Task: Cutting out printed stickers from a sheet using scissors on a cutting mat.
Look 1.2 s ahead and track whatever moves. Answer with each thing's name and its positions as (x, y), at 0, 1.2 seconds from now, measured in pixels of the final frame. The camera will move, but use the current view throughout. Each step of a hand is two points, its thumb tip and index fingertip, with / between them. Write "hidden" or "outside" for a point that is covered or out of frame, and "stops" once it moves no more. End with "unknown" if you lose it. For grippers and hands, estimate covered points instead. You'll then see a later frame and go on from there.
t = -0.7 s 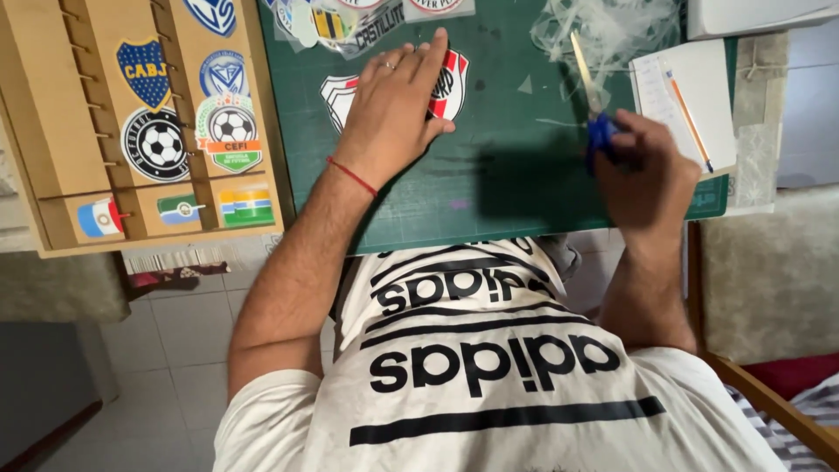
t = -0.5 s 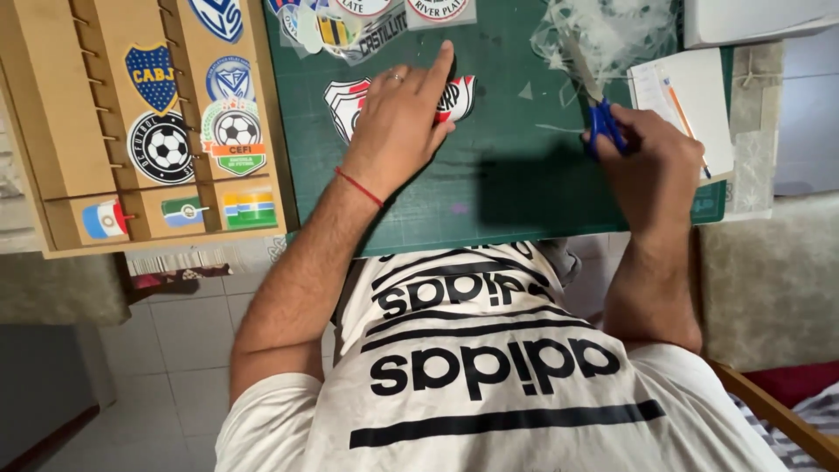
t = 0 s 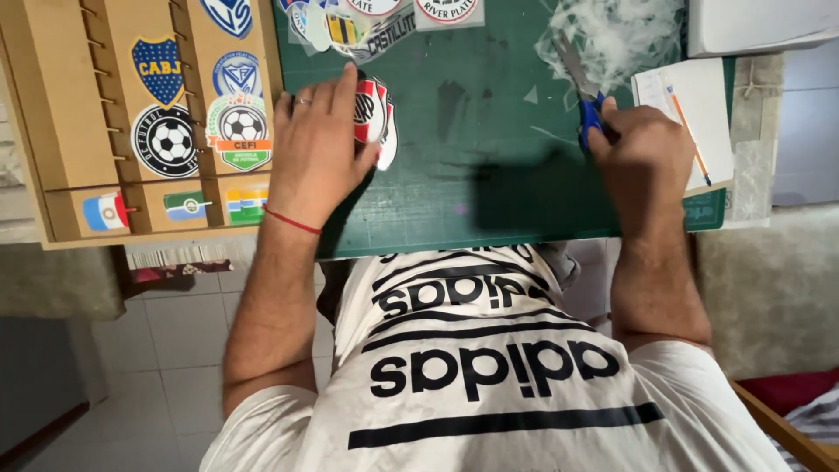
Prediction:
blue-handled scissors: (585, 98) (565, 92)
red and white shield sticker: (364, 111) (387, 131)
left hand: (378, 145)/(348, 65) (388, 151)/(384, 83)
right hand: (594, 120)/(602, 121) (565, 114)/(579, 91)

